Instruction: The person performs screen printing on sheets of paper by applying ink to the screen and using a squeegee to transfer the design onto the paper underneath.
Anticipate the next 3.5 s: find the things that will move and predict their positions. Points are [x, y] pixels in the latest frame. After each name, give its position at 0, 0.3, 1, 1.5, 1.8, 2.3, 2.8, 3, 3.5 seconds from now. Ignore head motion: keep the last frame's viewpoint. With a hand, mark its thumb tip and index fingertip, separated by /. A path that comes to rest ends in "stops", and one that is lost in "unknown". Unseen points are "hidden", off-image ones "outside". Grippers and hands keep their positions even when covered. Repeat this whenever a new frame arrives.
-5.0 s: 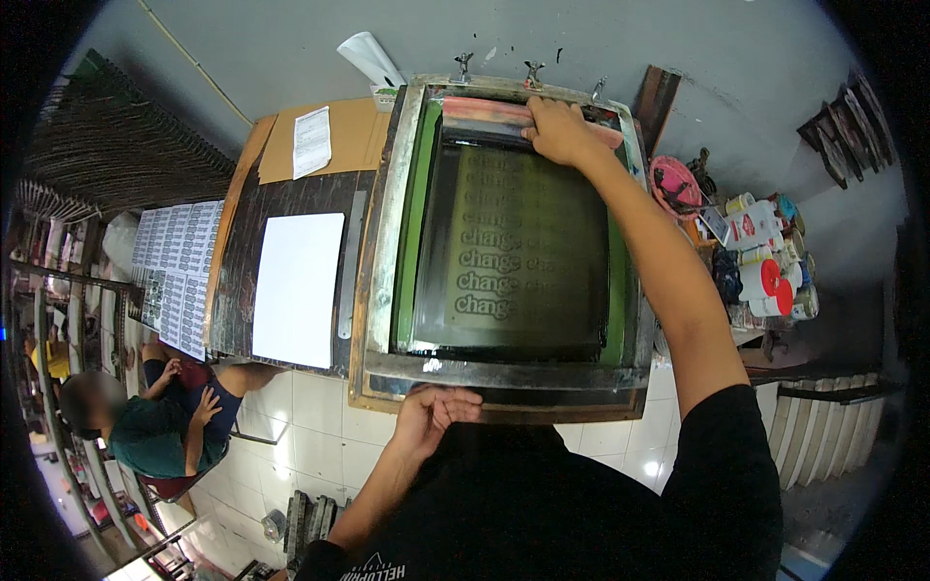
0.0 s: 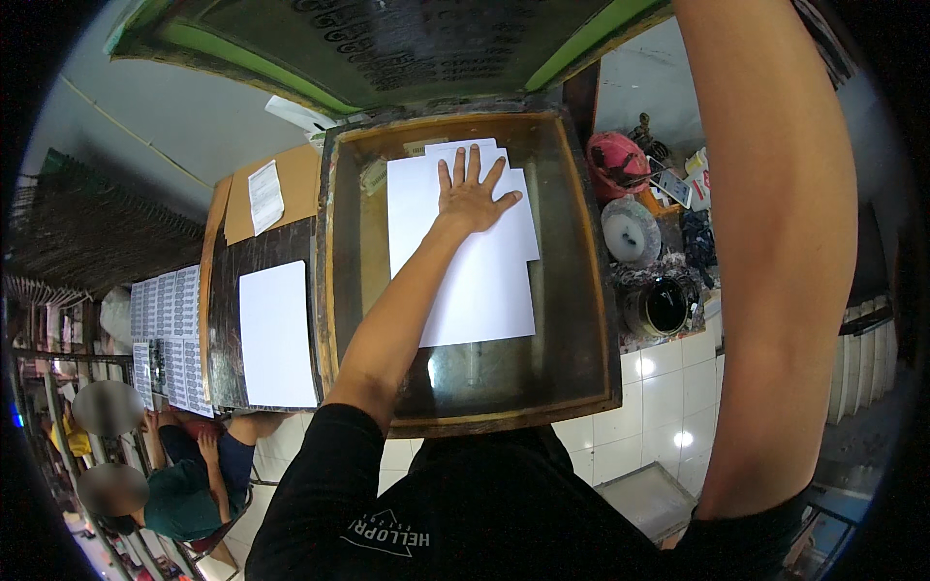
squeegee with reddish wooden handle: hidden hidden [462, 332] [460, 331] [455, 252] [448, 129] [443, 105] [447, 119] [460, 279]
left hand: [521, 195]/[500, 158] [505, 150]/[483, 119] [418, 400]/[436, 393] [420, 403]/[441, 396] [418, 409]/[438, 412] [421, 420]/[436, 428] [418, 417]/[438, 416] [420, 416]/[439, 415] [418, 404]/[437, 392]

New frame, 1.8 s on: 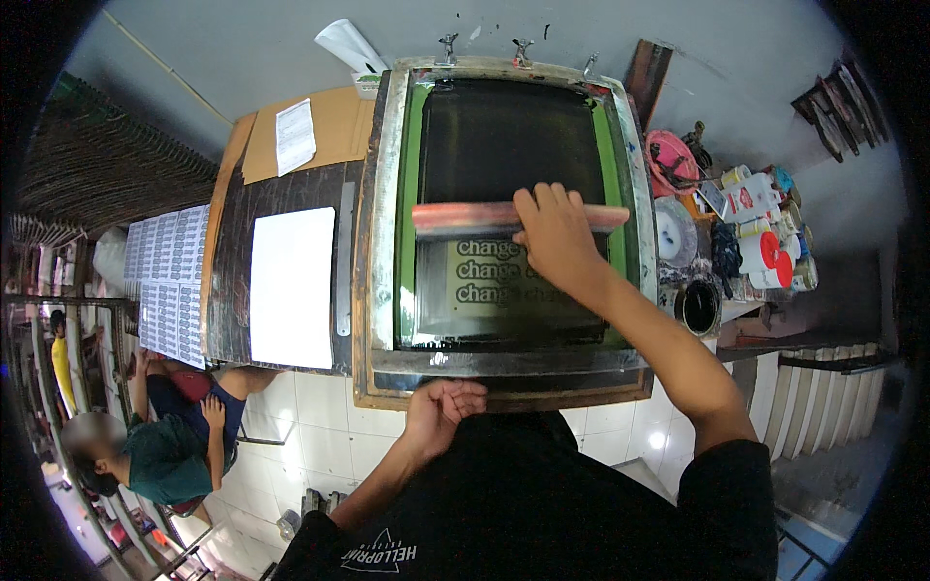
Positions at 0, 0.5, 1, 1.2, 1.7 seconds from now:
squeegee with reddish wooden handle: [519, 221] [517, 95] [515, 70] [517, 84] [523, 250]
left hand: [452, 381]/[473, 386] [454, 394]/[470, 403] [452, 390]/[473, 391] [454, 390]/[475, 390] [454, 377]/[474, 365]
right hand: [523, 235]/[522, 205] [518, 114]/[518, 80] [513, 76]/[519, 60] [514, 92]/[520, 73] [526, 258]/[531, 239]

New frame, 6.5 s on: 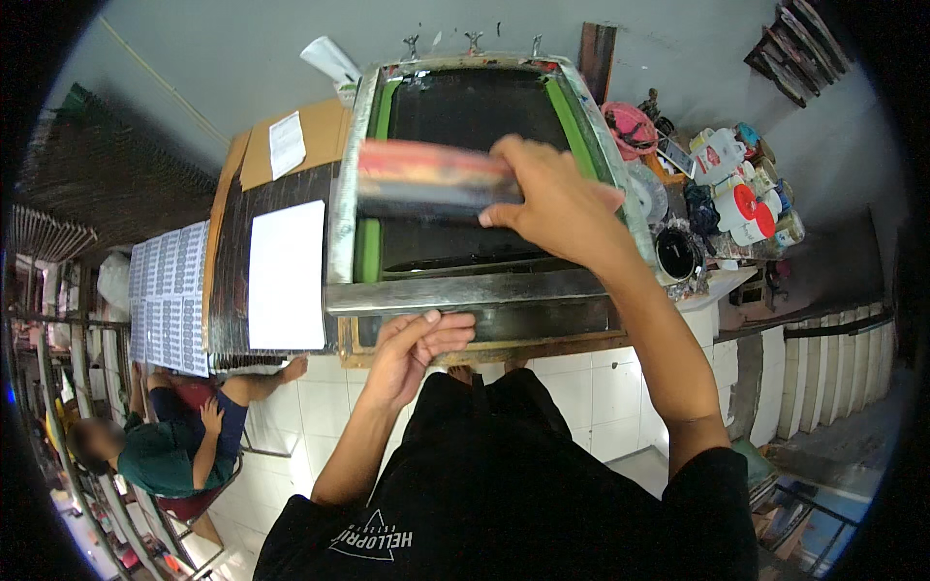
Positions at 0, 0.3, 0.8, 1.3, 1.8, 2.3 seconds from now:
squeegee with reddish wooden handle: [487, 180] [486, 263] [482, 204] [477, 98] [474, 65] [484, 120]
left hand: [431, 308]/[457, 316] [437, 329]/[462, 322] [437, 340]/[453, 342] [439, 356]/[446, 363] [435, 353]/[455, 351] [436, 337]/[459, 333]
right hand: [491, 209]/[507, 168] [487, 280]/[490, 247] [485, 216]/[483, 188] [477, 113]/[477, 86] [470, 69]/[477, 55] [480, 130]/[487, 110]

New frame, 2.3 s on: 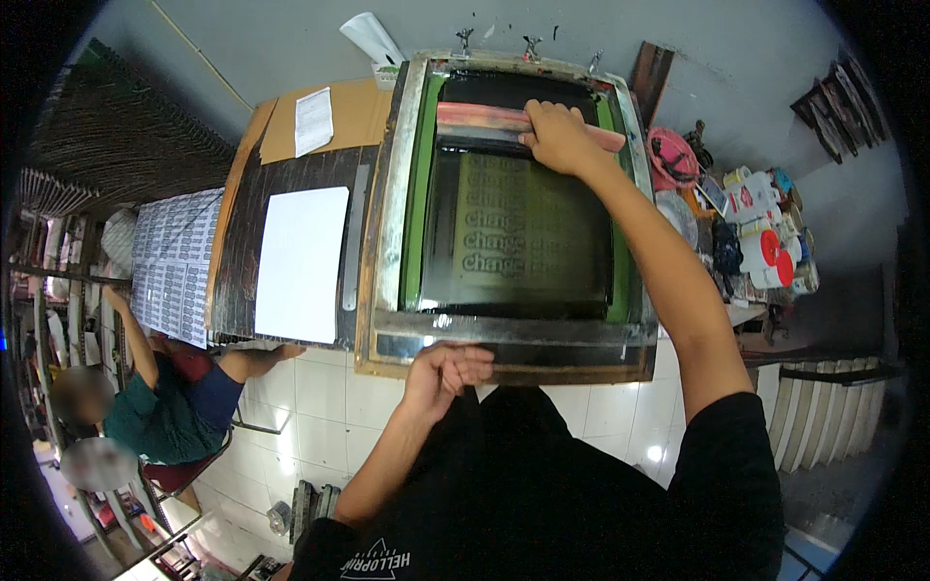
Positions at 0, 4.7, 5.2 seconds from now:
metal-framed printing screen with green border: [517, 196] [575, 4] outside
white paper sheet: [301, 264] [413, 270] [515, 209]
left hand: [455, 352]/[478, 349] [455, 214]/[428, 173] [580, 173]/[567, 136]

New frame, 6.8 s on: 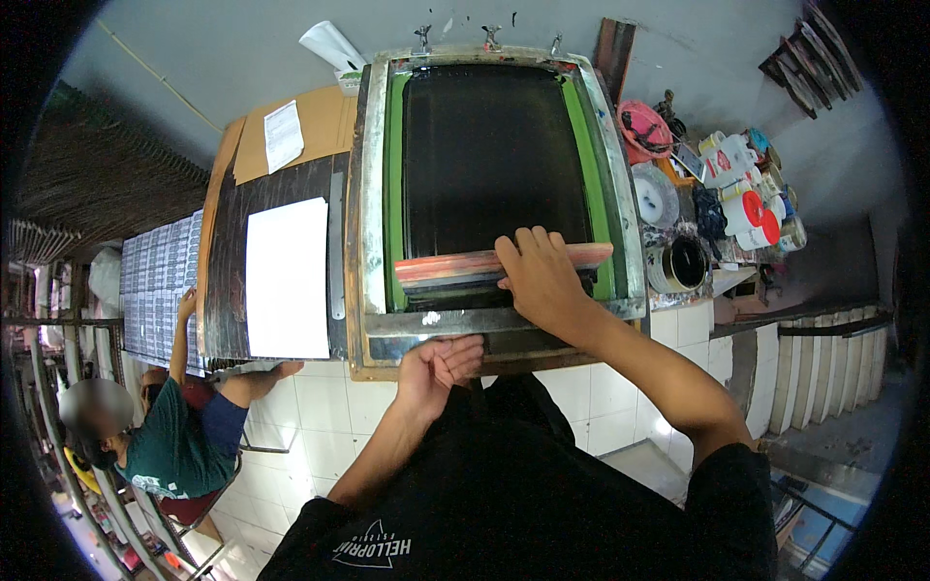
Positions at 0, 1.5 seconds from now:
squeegee with reddish wooden handle: [503, 272] [494, 70]
right hand: [506, 279]/[506, 255] [492, 78]/[496, 59]

